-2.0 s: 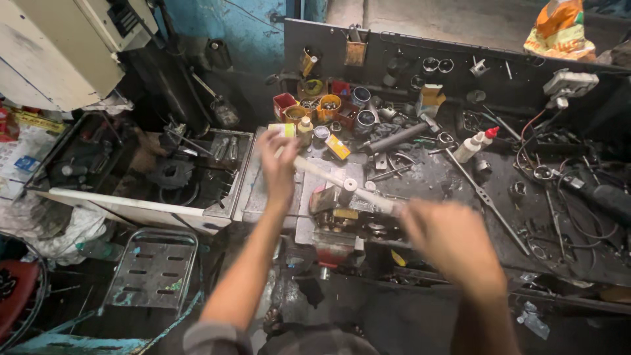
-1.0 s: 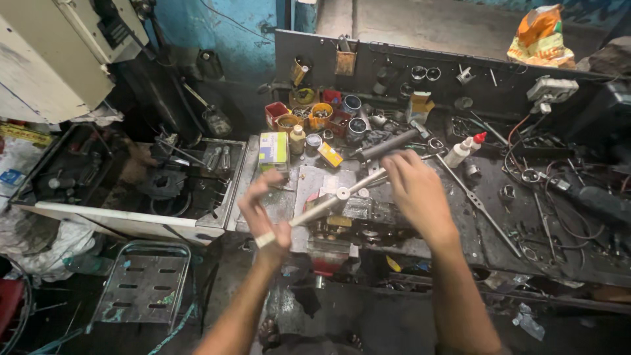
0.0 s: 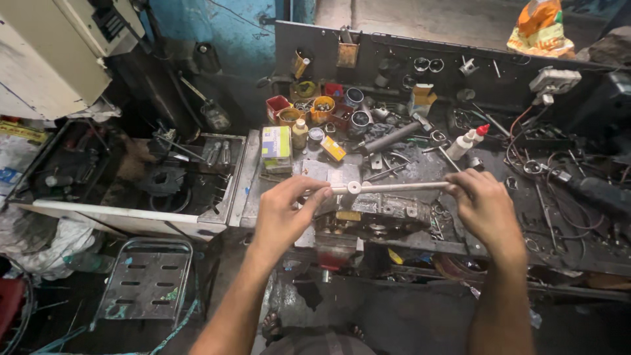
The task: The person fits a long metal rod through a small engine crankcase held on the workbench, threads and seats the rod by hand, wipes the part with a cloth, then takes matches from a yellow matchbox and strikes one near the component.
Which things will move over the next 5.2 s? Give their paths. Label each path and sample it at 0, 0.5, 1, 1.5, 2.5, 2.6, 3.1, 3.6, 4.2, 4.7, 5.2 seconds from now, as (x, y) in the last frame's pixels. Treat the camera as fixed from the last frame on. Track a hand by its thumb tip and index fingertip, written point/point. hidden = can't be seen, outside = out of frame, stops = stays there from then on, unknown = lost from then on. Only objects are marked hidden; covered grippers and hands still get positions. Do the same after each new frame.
steel T-handle socket wrench: (380, 187) (397, 186) (395, 187) (401, 206) (389, 194) (389, 194) (395, 204) (393, 216) (386, 218) (390, 216) (400, 190)
left hand: (326, 194)/(324, 186) (332, 212)/(349, 172) (375, 181)/(357, 170) (375, 186)/(366, 186) (364, 112)/(343, 89) (365, 112)/(347, 90) (376, 128)/(367, 96) (377, 142)/(392, 105) (390, 170)/(389, 171) (366, 202)/(372, 188) (366, 197)/(351, 179)
right hand: (451, 188)/(447, 179) (457, 185)/(456, 175) (431, 193)/(442, 180) (436, 223)/(462, 228) (422, 219)/(446, 217) (422, 220)/(449, 222) (420, 233)/(456, 249) (412, 250)/(449, 284) (399, 261)/(429, 287) (425, 266)/(440, 260) (460, 206)/(463, 194)

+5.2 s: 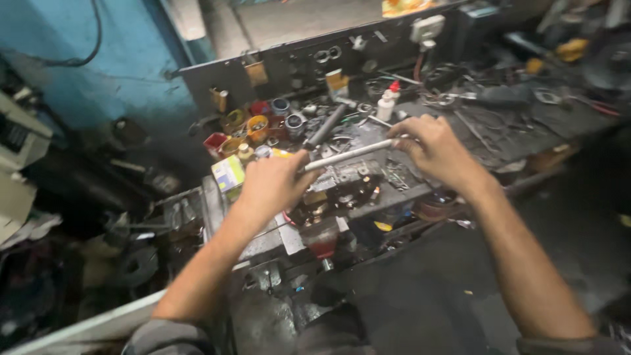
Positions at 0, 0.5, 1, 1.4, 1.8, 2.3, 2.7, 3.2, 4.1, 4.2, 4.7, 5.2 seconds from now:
steel T-handle socket wrench: (345, 156) (326, 141) (306, 138) (299, 145) (292, 149) (295, 151) (296, 152) (303, 148) (310, 158) (311, 157) (302, 162) (311, 162)
left hand: (322, 174)/(303, 166) (318, 168)/(297, 177) (311, 165)/(298, 180) (302, 169)/(288, 186) (300, 172)/(283, 186) (301, 171)/(284, 180) (304, 166)/(284, 174) (311, 159)/(288, 169) (253, 186)/(243, 190) (247, 204)/(238, 209) (231, 194)/(232, 190) (229, 180)/(232, 182)
right hand: (395, 146)/(392, 135) (351, 111)/(346, 105) (315, 105)/(310, 103) (307, 107)/(303, 107) (297, 110)/(288, 113) (305, 116)/(292, 118) (307, 121)/(298, 123) (313, 128)/(304, 123) (312, 130)/(318, 124) (312, 130)/(316, 123) (312, 131)/(314, 121) (327, 141)/(337, 125)

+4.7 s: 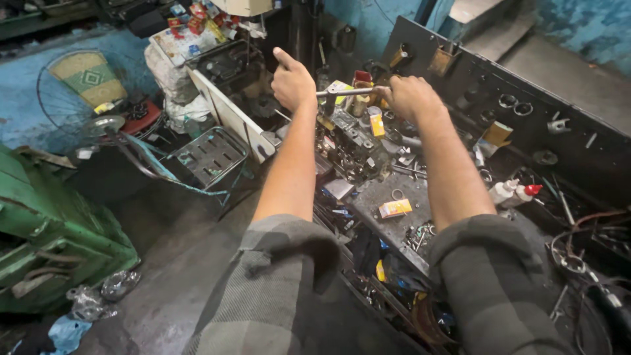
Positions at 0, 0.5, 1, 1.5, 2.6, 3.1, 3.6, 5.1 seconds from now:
left hand: (277, 40)/(292, 55) (286, 36)/(297, 53) (299, 28)/(315, 53) (300, 41)/(274, 36) (314, 52)/(317, 52) (317, 52)/(320, 53) (318, 52)/(325, 54) (319, 48)/(327, 52)
right hand: (374, 86)/(391, 90) (364, 90)/(392, 100) (362, 95)/(390, 108) (366, 105)/(392, 116) (365, 102)/(397, 114) (367, 107)/(398, 124) (368, 109)/(398, 129) (366, 112)/(393, 135)

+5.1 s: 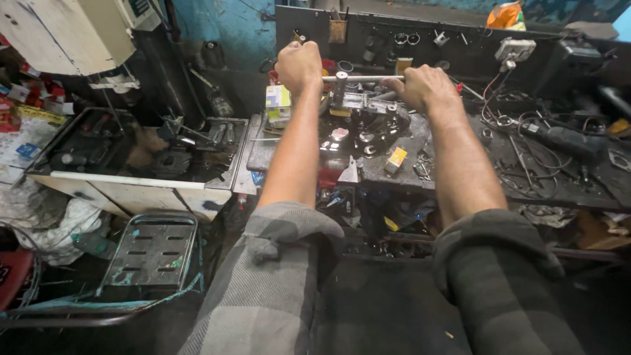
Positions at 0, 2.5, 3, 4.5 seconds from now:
steel T-handle socket wrench: (357, 78) (364, 92) (361, 71) (436, 161)
left hand: (304, 42)/(308, 45) (342, 98)/(332, 86) (329, 84)/(324, 75) (446, 155)/(436, 158)
right hand: (378, 80)/(404, 89) (455, 257)/(454, 258) (422, 230)/(419, 230) (436, 129)/(432, 125)

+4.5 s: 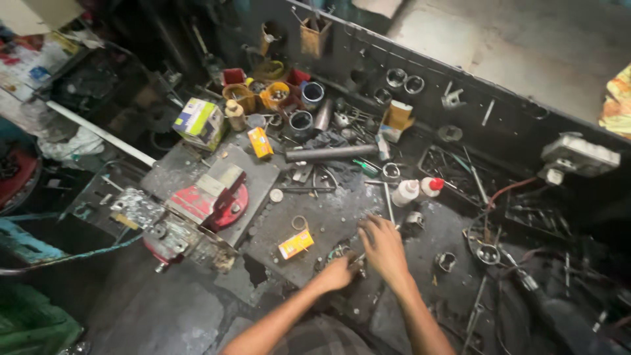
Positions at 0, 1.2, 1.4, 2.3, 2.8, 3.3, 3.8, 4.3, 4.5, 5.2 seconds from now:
dark grey cloth: hidden (457, 144) (533, 185) (278, 322) (180, 323) (133, 318) (193, 242) (177, 252) (155, 264) (115, 274)
left hand: (366, 264)/(360, 257) (286, 282)/(295, 278) (311, 283)/(318, 280) (261, 318)/(263, 319) (176, 334)/(173, 315) (133, 317)/(150, 298) (202, 312)/(226, 299) (203, 305)/(222, 307) (201, 311)/(226, 298) (166, 317)/(184, 306)
right hand: (362, 230)/(364, 220) (517, 198)/(513, 151) (585, 215)/(555, 170) (306, 322)/(293, 316) (212, 328)/(214, 318) (127, 334)/(151, 328) (145, 244)/(153, 234) (129, 242)/(131, 221) (102, 268)/(102, 246) (78, 279)/(73, 257)

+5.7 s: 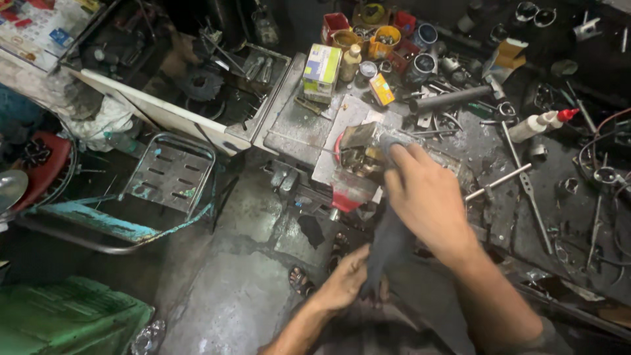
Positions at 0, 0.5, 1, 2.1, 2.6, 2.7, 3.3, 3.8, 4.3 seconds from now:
dark grey cloth: (388, 237) (339, 238) (318, 288) (345, 282) (331, 273) (326, 270) (302, 268) (287, 247) (284, 208)
green-handled screwdriver: (478, 109) (478, 109) (478, 109) (478, 109) (478, 109) (478, 109) (468, 108) (493, 142) (441, 286)
left hand: (373, 260)/(390, 250) (352, 261)/(361, 259) (298, 294)/(306, 272) (339, 286)/(340, 251) (331, 281)/(321, 268) (328, 276)/(320, 263) (307, 266)/(296, 258) (283, 251)/(279, 240) (294, 211)/(288, 202)
right hand: (385, 180)/(384, 160) (350, 234)/(345, 221) (328, 286)/(326, 279) (358, 277)/(352, 261) (462, 182)/(471, 190) (472, 147)/(475, 149) (477, 108)/(482, 104) (500, 139)/(496, 149) (432, 288)/(443, 268)

